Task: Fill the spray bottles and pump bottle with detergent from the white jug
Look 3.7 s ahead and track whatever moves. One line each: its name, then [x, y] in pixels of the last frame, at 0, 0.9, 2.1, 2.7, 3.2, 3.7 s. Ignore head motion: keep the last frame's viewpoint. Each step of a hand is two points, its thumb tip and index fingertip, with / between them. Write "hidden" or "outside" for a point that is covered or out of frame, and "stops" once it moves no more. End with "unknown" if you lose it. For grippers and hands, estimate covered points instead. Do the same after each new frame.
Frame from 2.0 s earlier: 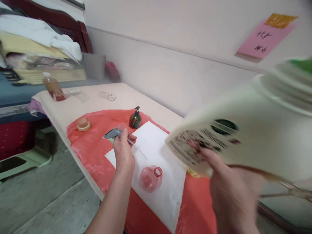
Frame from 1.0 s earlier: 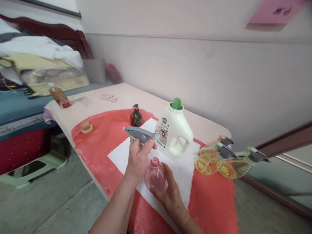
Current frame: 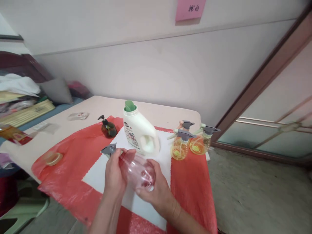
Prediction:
pink spray bottle: [138, 172] [137, 187] [192, 163] [184, 168] [188, 169] [207, 172]
grey trigger spray head: [110, 150] [112, 151] [176, 138] [166, 150] [171, 137] [206, 152]
left hand: [121, 149]/[124, 153] [124, 152]/[126, 156] [165, 180]/[161, 162] [165, 184]/[163, 167] [180, 177]/[167, 156] [179, 184]/[179, 164]
right hand: [143, 182]/[144, 162] [150, 174]/[134, 179] [200, 163]/[204, 151] [189, 180]/[186, 159] [188, 180]/[185, 153] [191, 158]/[194, 150]

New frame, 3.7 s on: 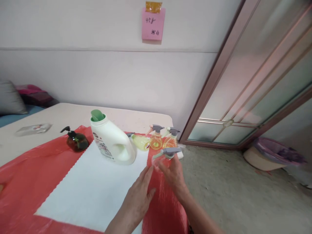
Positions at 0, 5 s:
pink spray bottle: [166, 170] [167, 162]
dark green pump bottle: [78, 142] [60, 156]
black pump head: [67, 131] [9, 160]
left hand: [151, 187]/[151, 167] [62, 154]/[55, 153]
right hand: [159, 159]/[162, 152] [114, 196]/[116, 194]

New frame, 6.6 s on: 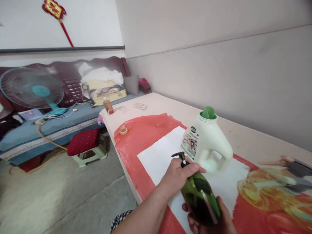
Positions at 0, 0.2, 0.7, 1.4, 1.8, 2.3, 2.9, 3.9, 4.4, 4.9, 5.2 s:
white detergent jug: [206, 143] [206, 143] [206, 143] [206, 143] [206, 143] [206, 143] [206, 143] [206, 143] [219, 134] outside outside
dark green pump bottle: [200, 198] [200, 189] [195, 199] [194, 203] [189, 191] [189, 201] [194, 215] [179, 186] stops
black pump head: [181, 157] [174, 155] [191, 165] [183, 164] [177, 159] [179, 160] [186, 165] [147, 147] [146, 147] [147, 147] [149, 147]
left hand: [199, 164]/[200, 170] [188, 155]/[189, 164] [205, 171]/[199, 177] [198, 163]/[196, 178] [192, 158]/[191, 170] [193, 158]/[192, 172] [198, 162]/[199, 178] [144, 140]/[146, 142] [144, 139]/[146, 143] [146, 140]/[148, 144] [148, 140]/[149, 143]

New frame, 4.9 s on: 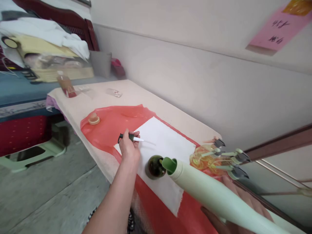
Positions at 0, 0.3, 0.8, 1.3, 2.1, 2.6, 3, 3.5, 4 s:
white detergent jug: [227, 201] [228, 201] [229, 198] [230, 197] [231, 194] [231, 193] [230, 191] stops
right hand: [211, 205]/[220, 182] [209, 204]/[223, 180] [222, 207]/[222, 179] [225, 206]/[218, 176] [231, 206]/[218, 175] [233, 206]/[219, 175] [233, 203]/[216, 172] [234, 202]/[216, 171] [234, 201]/[217, 170]

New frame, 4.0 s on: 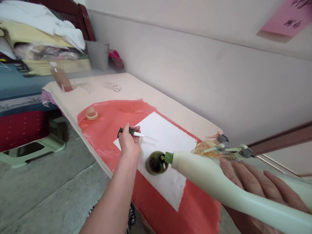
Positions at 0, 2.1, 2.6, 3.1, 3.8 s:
white detergent jug: [237, 188] hidden hidden [232, 180] [230, 175]

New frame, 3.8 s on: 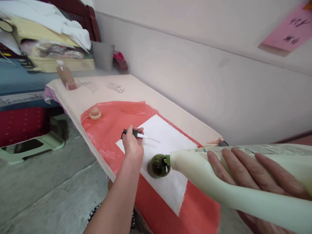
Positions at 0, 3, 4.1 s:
white detergent jug: [237, 181] [181, 129] [181, 129]
dark green pump bottle: [159, 166] [159, 166] [175, 165]
black pump head: [134, 133] [133, 132] [167, 142]
left hand: [133, 126]/[133, 129] [134, 124]/[135, 127] [176, 140]/[178, 146]

